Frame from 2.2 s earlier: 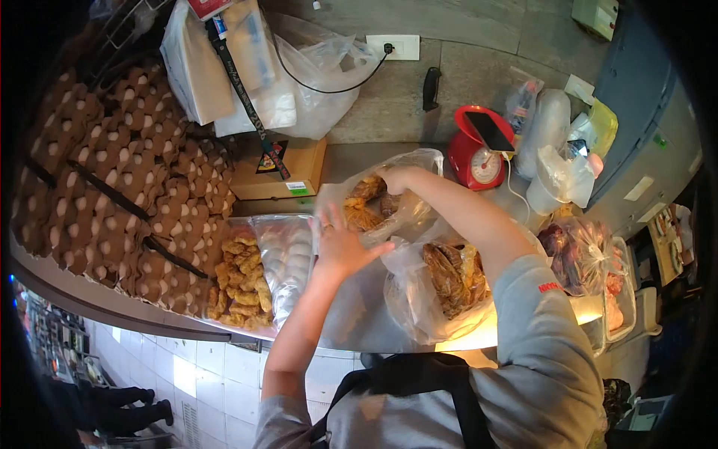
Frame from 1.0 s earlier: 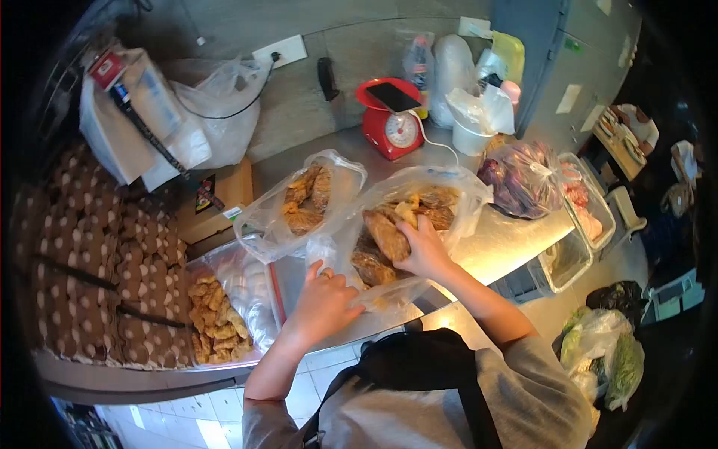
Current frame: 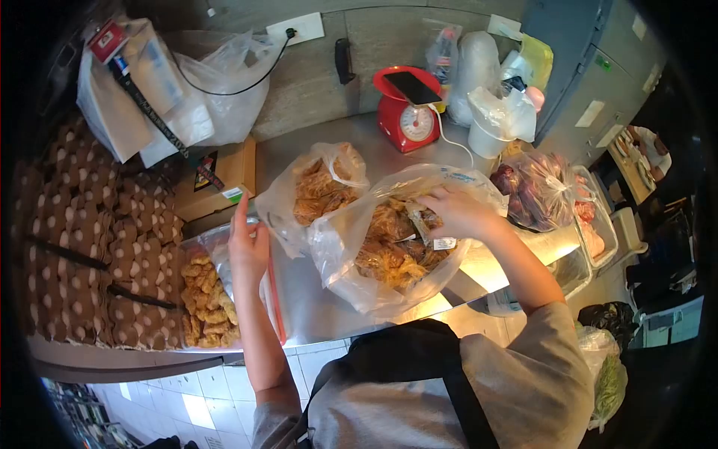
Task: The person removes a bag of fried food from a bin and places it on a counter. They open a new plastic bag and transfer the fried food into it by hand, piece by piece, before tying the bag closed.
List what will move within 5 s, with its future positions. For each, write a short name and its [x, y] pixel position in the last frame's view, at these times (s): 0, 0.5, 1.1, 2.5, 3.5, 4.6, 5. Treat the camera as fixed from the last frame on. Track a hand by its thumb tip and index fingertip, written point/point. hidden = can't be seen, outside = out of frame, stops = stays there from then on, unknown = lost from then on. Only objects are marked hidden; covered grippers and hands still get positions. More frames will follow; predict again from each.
wrapped fried chicken piece with label: [426, 224] [434, 218] [404, 189] [319, 204] [319, 204] [319, 204] hidden
wrapped fried chicken piece: hidden hidden [385, 231] [392, 221] [322, 181] [322, 181] hidden
wrapped fried chicken piece: hidden hidden hidden hidden [432, 205] [398, 235] [301, 210]
left hand: [265, 224]/[249, 195] [380, 269]/[373, 236] [279, 237]/[253, 216] [369, 294]/[364, 270] [268, 246]/[269, 231] [370, 322]/[369, 321] [375, 317]/[377, 311]
right hand: [429, 238]/[413, 205] [425, 207]/[424, 167] [425, 190]/[415, 164] [410, 231]/[383, 199] [437, 233]/[426, 200] [396, 260]/[393, 210] [307, 223]/[287, 190]

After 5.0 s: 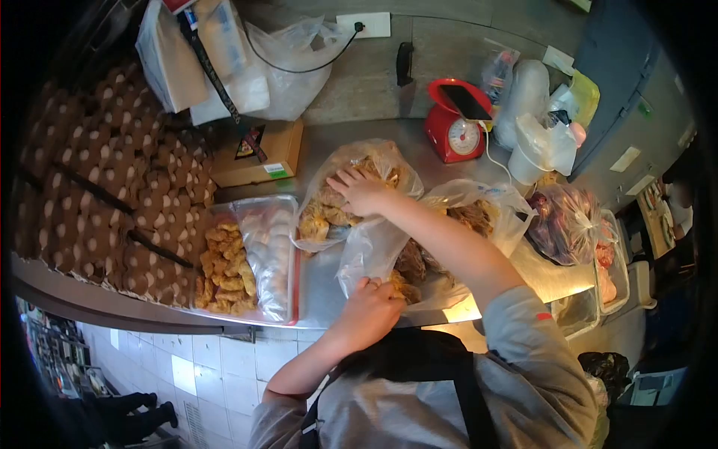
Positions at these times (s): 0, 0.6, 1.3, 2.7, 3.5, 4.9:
wrapped fried chicken piece: [342, 196] [357, 192] [357, 192] hidden hidden hidden
wrapped fried chicken piece: hidden hidden hidden [422, 259] [424, 225] [446, 240]
left hand: [397, 312]/[400, 306] [416, 252]/[420, 232] [390, 279]/[395, 241] [356, 292]/[360, 261] [370, 268]/[386, 249] [380, 255]/[374, 216]
right hand: [345, 210]/[332, 175] [469, 229]/[465, 215] [467, 241]/[455, 216] [416, 288]/[403, 254] [424, 251]/[417, 205] [475, 235]/[474, 225]

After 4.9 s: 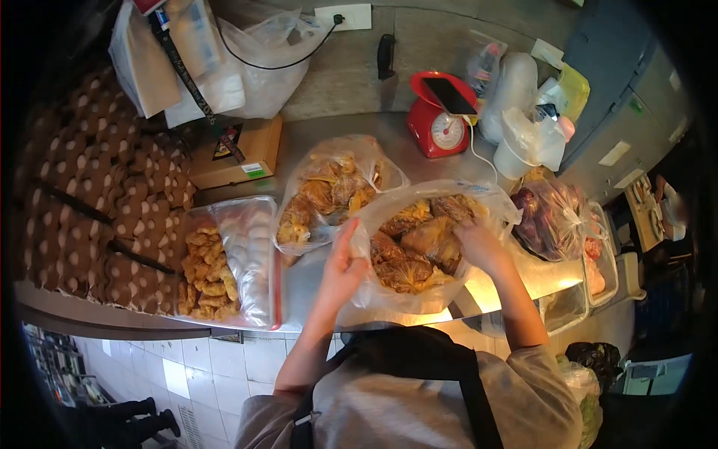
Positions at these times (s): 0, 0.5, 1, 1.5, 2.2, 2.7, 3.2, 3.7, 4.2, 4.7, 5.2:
large clear plastic bag of fried food: [424, 245] [418, 267] [418, 257] [418, 261] [422, 251] [427, 256] [420, 265] [431, 253] [415, 259] [415, 259] [432, 251]
wrapped fried chicken piece: [295, 221] [293, 229] [380, 217] [409, 253] hidden hidden hidden hidden hidden hidden hidden
wrapped fried chicken piece: hidden hidden [346, 189] [327, 191] [370, 165] [439, 233] [432, 253] hidden hidden hidden hidden
wrapped fried chicken piece: hidden hidden hidden hidden hidden [362, 196] [338, 198] [436, 229] [423, 244] hidden hidden
wrapped fried chicken piece: hidden hidden hidden hidden hidden hidden hidden [335, 168] [327, 167] [307, 170] [403, 249]
left hand: [360, 258]/[353, 218] [359, 275]/[354, 246] [359, 267]/[357, 230] [362, 275]/[361, 238] [366, 260]/[365, 215] [378, 275]/[393, 243] [367, 287]/[370, 259] [366, 280]/[369, 234] [328, 214]/[307, 192] [388, 265]/[384, 238] [370, 260]/[374, 228]
right hand: [459, 234]/[458, 224] [295, 223]/[283, 221] [413, 227]/[397, 196] [359, 200]/[351, 199] [406, 169]/[406, 155] [445, 211]/[447, 204] [358, 195]/[345, 188] [447, 240]/[449, 215] [344, 188]/[344, 180] [336, 172]/[320, 153] [413, 233]/[394, 224]

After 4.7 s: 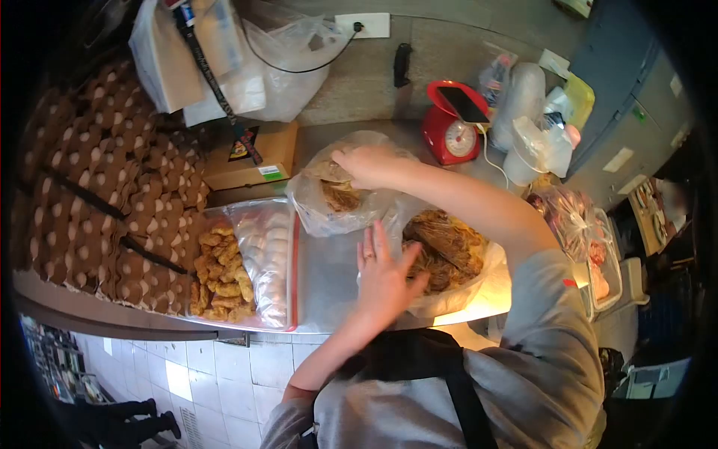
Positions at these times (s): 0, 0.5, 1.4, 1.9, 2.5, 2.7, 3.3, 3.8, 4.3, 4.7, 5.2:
large clear plastic bag of fried food: [445, 253] [452, 251] [435, 247] [435, 247] [448, 239] [454, 236] [452, 249] [432, 247] [445, 246] [443, 237] [457, 241]
smaller clear plastic bag: [348, 189] [348, 189] [342, 190] [359, 196] [359, 196] [359, 196] [354, 196] [329, 203] stops
wrapped fried chicken piece: [333, 172] [426, 249] hidden hidden hidden hidden hidden hidden hidden hidden hidden
wrapped fried chicken piece: [341, 198] [341, 198] [342, 181] [462, 254] [439, 260] [444, 253] hidden hidden hidden hidden hidden
wrapped fried chicken piece with label: hidden hidden hidden [369, 168] [369, 168] [369, 168] [369, 168] [343, 170] [456, 219] [455, 226] hidden
left hand: [411, 265]/[406, 239] [392, 261]/[397, 229] [324, 233]/[308, 209] [390, 277]/[377, 250] [402, 288]/[400, 282] [420, 295]/[418, 289] [417, 277]/[410, 274] [404, 280]/[396, 279] [414, 281]/[408, 276] [400, 264]/[391, 264] [399, 288]/[395, 275]
right hand: [358, 175]/[343, 156] [431, 235]/[414, 226] [357, 165]/[356, 164] [462, 231]/[458, 225] [446, 270]/[440, 241] [447, 268]/[445, 234] [373, 205]/[363, 193] [357, 171]/[350, 169] [458, 216]/[445, 192] [506, 248]/[507, 228] [511, 181]/[510, 163]

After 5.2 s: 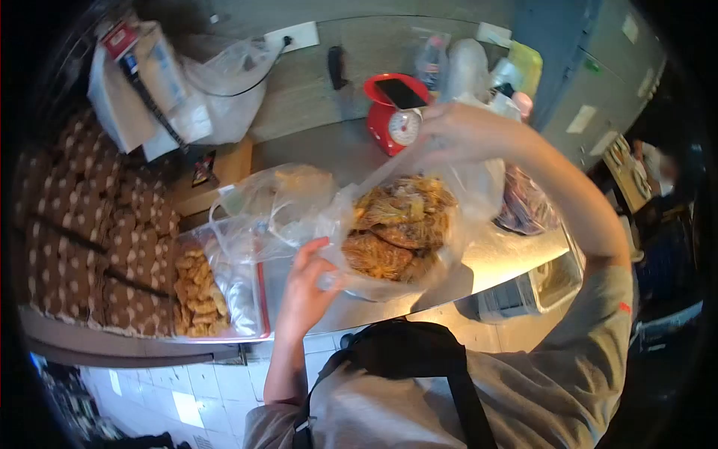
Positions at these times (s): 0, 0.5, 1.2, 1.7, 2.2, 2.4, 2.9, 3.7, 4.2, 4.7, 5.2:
large clear plastic bag of fried food: [402, 227] [393, 249] [393, 249] [393, 249] [393, 249] [393, 249] [393, 249] [393, 249] [393, 249] [400, 207] [410, 216]
smaller clear plastic bag: [275, 211] [275, 211] [289, 209] [303, 178] [265, 126] [226, 97] [565, 60] hidden hidden hidden hidden
wrapped fried chicken piece: [301, 180] [301, 180] [294, 190] [352, 156] [473, 212] [417, 225] [490, 242] hidden hidden hidden hidden
left hand: [341, 280]/[334, 268] [351, 282]/[329, 247] [265, 186]/[253, 175] [264, 149]/[267, 147] [221, 48]/[217, 45] [198, 29]/[191, 23] [629, 50]/[621, 38] [588, 267]/[584, 252] [359, 286]/[340, 293] [306, 108]/[306, 112] [424, 158]/[419, 155]
right hand: [433, 155]/[432, 137] [288, 213]/[288, 211] [296, 191]/[287, 182] [356, 165]/[359, 139] [479, 229]/[488, 202] [422, 245]/[428, 221] [497, 273]/[512, 241] [585, 286]/[585, 281] [480, 262]/[478, 246] [488, 71]/[480, 77] [429, 152]/[412, 117]

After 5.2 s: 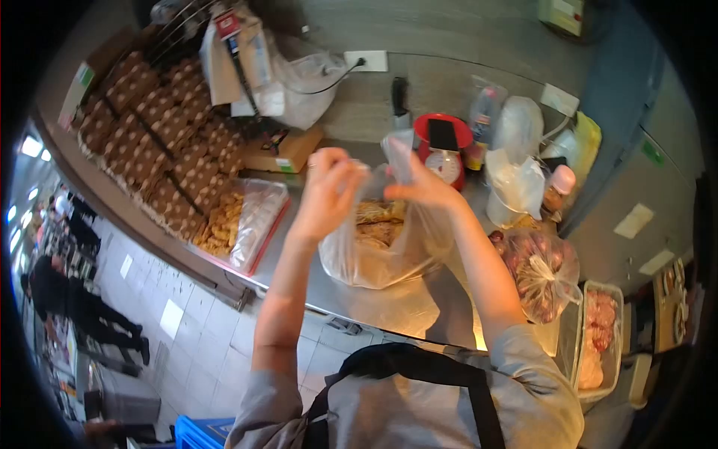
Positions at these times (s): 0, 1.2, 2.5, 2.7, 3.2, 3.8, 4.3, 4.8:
large clear plastic bag of fried food: [384, 233] [364, 258] [370, 263] [370, 263] [370, 258] stops
left hand: [359, 171]/[357, 168] [345, 214]/[345, 193] [351, 224]/[358, 228] [361, 195]/[369, 206] [306, 194]/[309, 204] [345, 204]/[338, 197] [341, 198]/[334, 195] [392, 186]/[387, 170]
right hand: [388, 175]/[389, 144] [382, 164]/[366, 184] [369, 224]/[373, 225] [362, 216]/[367, 208] [420, 217]/[421, 228] [404, 166]/[386, 200] [371, 217]/[366, 225] [363, 222]/[367, 229]

